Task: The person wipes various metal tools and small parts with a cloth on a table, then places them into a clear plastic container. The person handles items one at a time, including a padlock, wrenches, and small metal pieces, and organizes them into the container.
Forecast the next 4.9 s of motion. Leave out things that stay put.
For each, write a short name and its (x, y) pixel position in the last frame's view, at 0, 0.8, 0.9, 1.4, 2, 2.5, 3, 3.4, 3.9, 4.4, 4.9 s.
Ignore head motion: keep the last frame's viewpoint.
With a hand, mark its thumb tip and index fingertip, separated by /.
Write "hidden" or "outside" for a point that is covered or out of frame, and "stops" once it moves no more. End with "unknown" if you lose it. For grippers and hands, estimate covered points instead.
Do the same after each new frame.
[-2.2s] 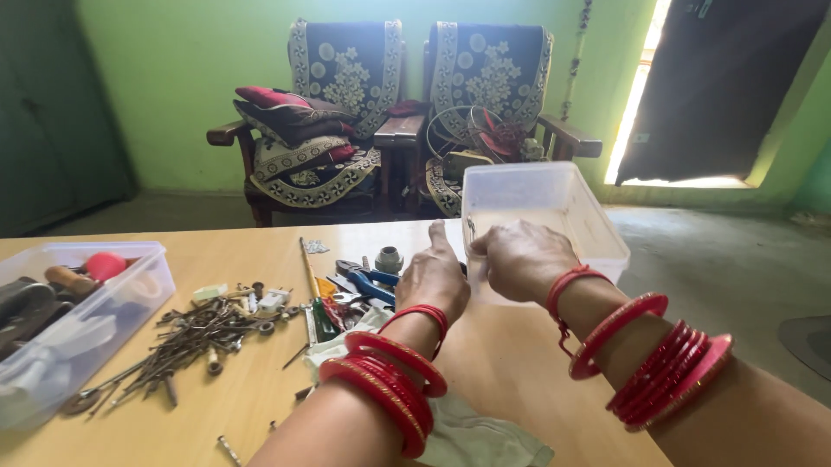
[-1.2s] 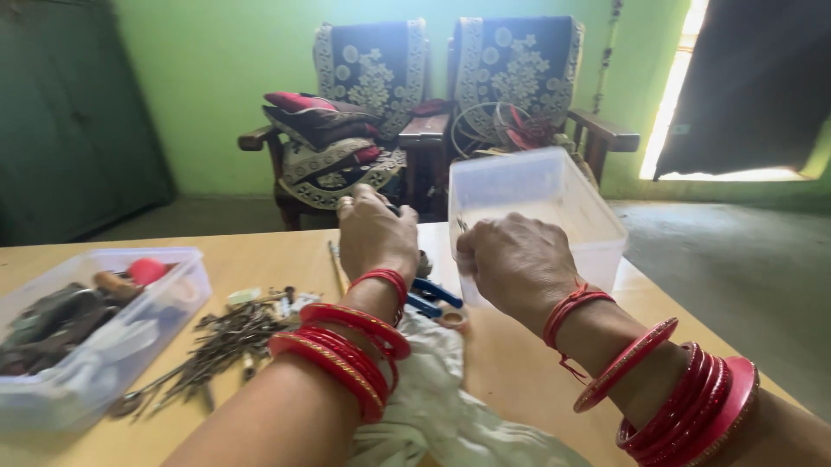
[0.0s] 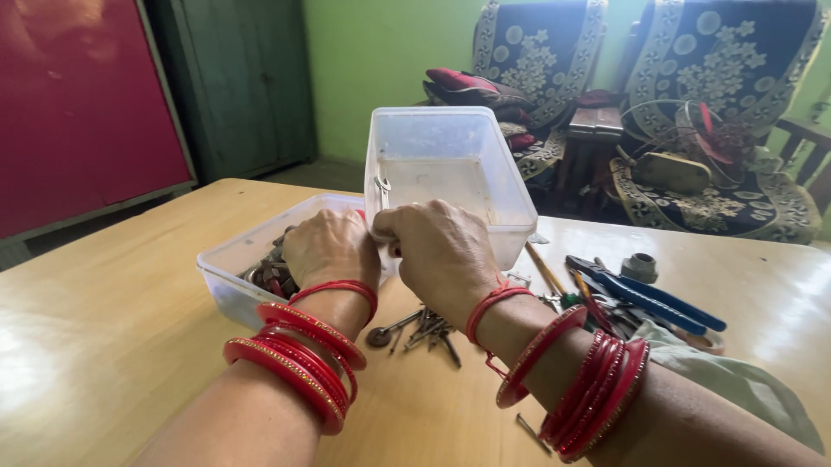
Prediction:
clear plastic container, mostly empty: (444, 182) (353, 256) (352, 256) (351, 273) (335, 282) (342, 271) (339, 288) (325, 281) (310, 274) stops
clear plastic container full of tools: (273, 266) (114, 305) (140, 299) stops
blue-handled pliers: (636, 293) (636, 293) (636, 293) (636, 293) (636, 293) (636, 293) (636, 293) (636, 293) (636, 293) (636, 293) (604, 278)
small silver wrench: (383, 196) hidden hidden hidden hidden hidden hidden hidden (296, 277) stops
left hand: (354, 237)/(350, 243) (222, 244)/(226, 253) (232, 230)/(218, 242) (288, 207)/(269, 212) (379, 281)/(345, 279) (342, 246)/(344, 252) (355, 253)/(325, 240) (375, 279)/(361, 277) (498, 248)/(498, 245) (564, 280)/(556, 269) (559, 266)/(545, 270)
right hand: (409, 251)/(376, 239) (301, 300)/(279, 287) (294, 302)/(271, 287) (265, 290)/(285, 284) (392, 269)/(397, 240) (338, 342)/(385, 319) (429, 295)/(421, 288) (402, 277)/(398, 265) (539, 241)/(535, 230) (608, 276)/(607, 267) (608, 273)/(608, 271)

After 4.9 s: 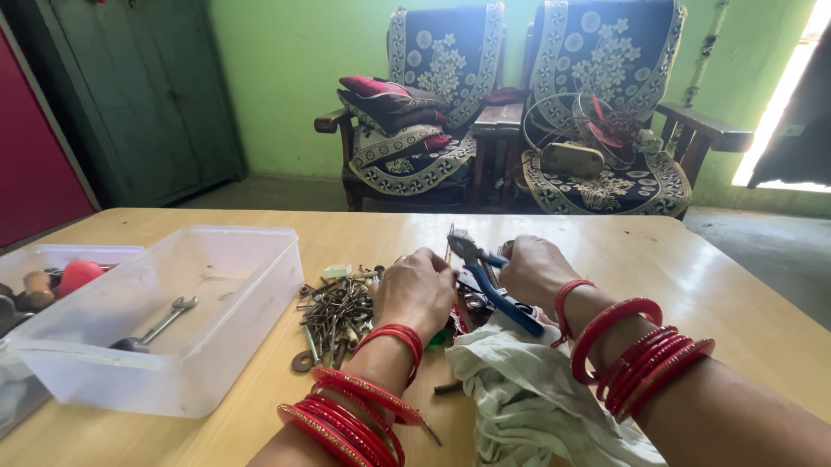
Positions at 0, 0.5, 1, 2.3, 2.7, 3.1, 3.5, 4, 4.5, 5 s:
blue-handled pliers: (488, 279) (411, 233) (395, 254) (386, 221) (347, 234) (384, 235) (369, 218) (385, 219) (441, 357) (356, 264)
pale wiping cloth: (532, 396) (532, 396) (524, 334) (418, 270) (399, 270) (442, 257) (409, 242) (412, 274) (444, 243) (394, 289)
left hand: (451, 270)/(442, 276) (407, 196)/(400, 223) (393, 203)/(395, 216) (356, 219)/(377, 199) (358, 219)/(357, 207) (379, 226)/(392, 210) (353, 222)/(383, 199) (362, 231)/(387, 218) (415, 249)/(416, 241) (314, 189)/(328, 187)
right hand: (504, 270)/(508, 266) (437, 226)/(445, 222) (506, 259)/(506, 258) (431, 212)/(412, 256) (384, 236)/(391, 268) (472, 171)/(429, 190) (400, 213)/(384, 257) (417, 228)/(389, 235) (425, 226)/(420, 238) (373, 268)/(352, 282)

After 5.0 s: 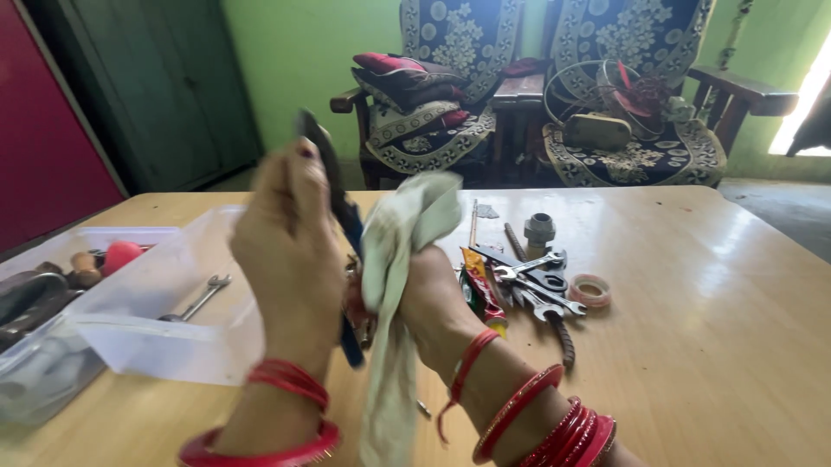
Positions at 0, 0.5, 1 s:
blue-handled pliers: (340, 214) (233, 139) (229, 235)
pale wiping cloth: (396, 259) (336, 360) (336, 360)
left hand: (308, 153)/(325, 154) (162, 40)/(213, 57) (221, 231)/(240, 225)
right hand: (376, 240)/(355, 255) (261, 179)/(246, 187) (224, 240)/(257, 191)

